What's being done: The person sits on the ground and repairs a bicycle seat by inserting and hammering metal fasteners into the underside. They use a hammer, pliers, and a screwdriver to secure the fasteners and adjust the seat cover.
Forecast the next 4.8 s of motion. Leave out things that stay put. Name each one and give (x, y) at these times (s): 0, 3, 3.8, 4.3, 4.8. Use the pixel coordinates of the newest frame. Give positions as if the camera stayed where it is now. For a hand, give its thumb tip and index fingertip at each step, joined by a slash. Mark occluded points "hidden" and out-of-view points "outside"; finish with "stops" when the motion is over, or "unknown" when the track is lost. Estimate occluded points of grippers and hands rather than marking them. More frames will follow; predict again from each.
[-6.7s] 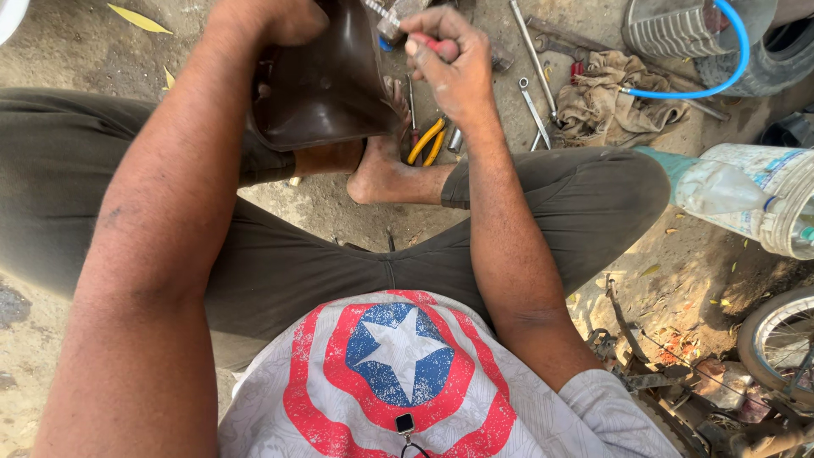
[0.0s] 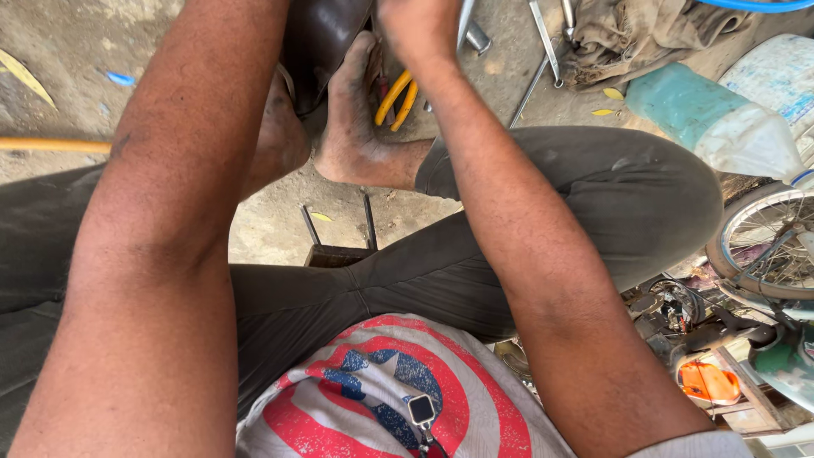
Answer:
brown bicycle seat cover: hidden hidden (267, 73) (272, 93) (271, 83)
red-handled screwdriver: hidden outside (320, 31) (320, 59) (308, 40)
right hand: outside/(395, 2) outside/(368, 2) (323, 44)/(312, 27) (317, 70)/(310, 58) (299, 55)/(293, 31)

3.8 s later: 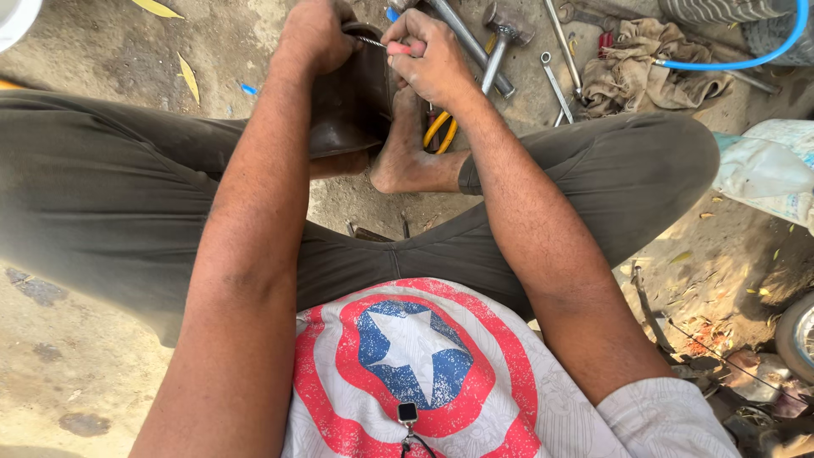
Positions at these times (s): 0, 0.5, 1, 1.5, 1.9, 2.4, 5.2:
brown bicycle seat cover: (348, 99) (350, 112) (351, 102) (378, 91) (379, 57) (383, 53) hidden
red-handled screwdriver: (396, 48) (394, 60) (387, 51) (374, 41) (364, 32) (373, 23) hidden
left hand: (356, 47)/(349, 23) (349, 60)/(343, 43) (346, 39)/(338, 23) (358, 40)/(352, 18) (356, 10)/outside (363, 15)/outside unknown
right hand: (396, 58)/(391, 45) (391, 68)/(387, 60) (379, 61)/(379, 44) (365, 66)/(363, 49) (369, 39)/(367, 21) (358, 24)/(366, 10) (353, 4)/(369, 5)

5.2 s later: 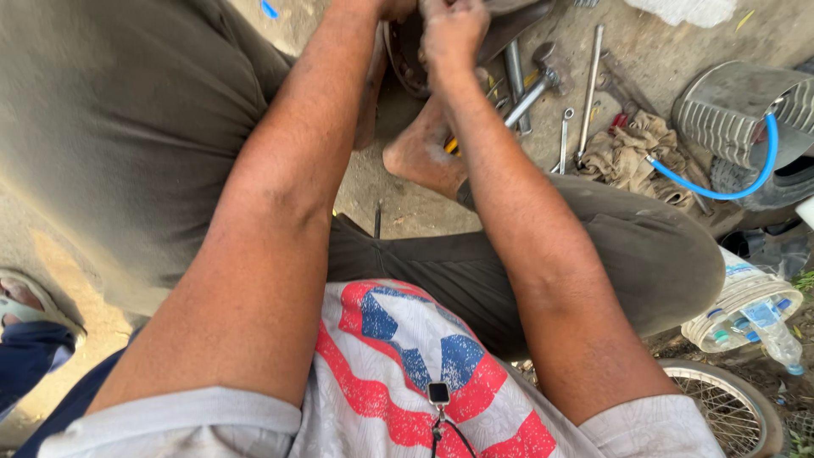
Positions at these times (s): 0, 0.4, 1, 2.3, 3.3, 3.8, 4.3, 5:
brown bicycle seat cover: hidden (439, 17) (444, 27) (442, 15) (435, 11) (436, 20) (430, 34) (437, 37)
red-handled screwdriver: hidden hidden outside outside outside outside (443, 22) (439, 59)
right hand: outside (425, 24)/outside outside outside outside outside (388, 20)/(420, 31) (411, 35)/(420, 40)

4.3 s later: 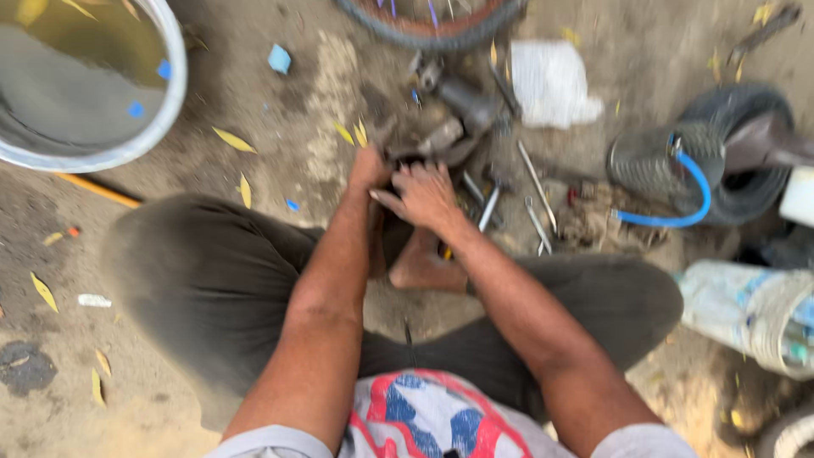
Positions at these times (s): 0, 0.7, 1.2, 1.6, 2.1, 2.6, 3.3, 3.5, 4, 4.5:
brown bicycle seat cover: (404, 191) (410, 191) (425, 183) (457, 158) (401, 221) (402, 224) (381, 241) (382, 240) (380, 240) (372, 242)
red-handled screwdriver: (409, 180) (414, 202) (493, 203) (479, 193) (438, 224) (454, 208) (429, 227) (433, 233) (432, 236) (421, 243)
left hand: (397, 156)/(396, 111) (397, 169)/(395, 118) (413, 170)/(408, 151) (455, 146)/(480, 136) (411, 162)/(407, 173) (397, 207)/(402, 193) (403, 219)/(398, 198) (403, 220)/(398, 199) (404, 216)/(395, 197) (396, 214)/(398, 193)
right hand: (373, 191)/(396, 190) (390, 194)/(398, 195) (461, 203)/(478, 212) (447, 200)/(476, 170) (404, 234)/(432, 204) (441, 219)/(458, 183) (429, 240)/(424, 213) (429, 240)/(428, 217) (423, 242)/(425, 223) (421, 251)/(419, 233)

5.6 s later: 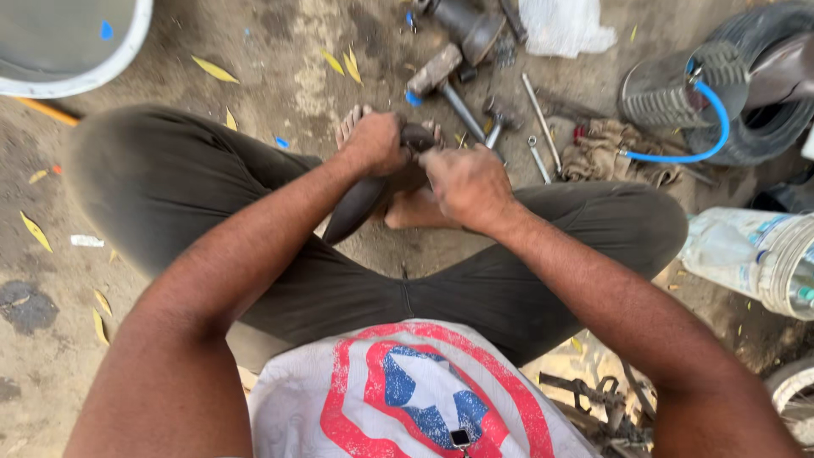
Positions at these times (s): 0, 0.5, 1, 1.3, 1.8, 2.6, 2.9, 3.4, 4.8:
brown bicycle seat cover: (375, 182) (373, 189) (386, 186) (397, 195) (377, 182) (379, 185) (396, 180) (389, 173) (430, 153)
red-handled screwdriver: (425, 163) (430, 177) (435, 191) (469, 154) (423, 169) (428, 194) (450, 195) (489, 162) (542, 136)
left hand: (405, 150)/(398, 136) (407, 159)/(407, 141) (406, 158)/(405, 140) (422, 181)/(410, 144) (403, 162)/(407, 134) (409, 161)/(414, 135) (430, 174)/(437, 149) (409, 154)/(398, 120) (425, 123)/(405, 89)
right hand: (432, 181)/(432, 166) (409, 201)/(427, 174) (429, 187)/(429, 179) (456, 162)/(456, 153) (421, 196)/(416, 159) (443, 167)/(432, 168) (420, 223)/(442, 224) (470, 180)/(487, 170) unknown

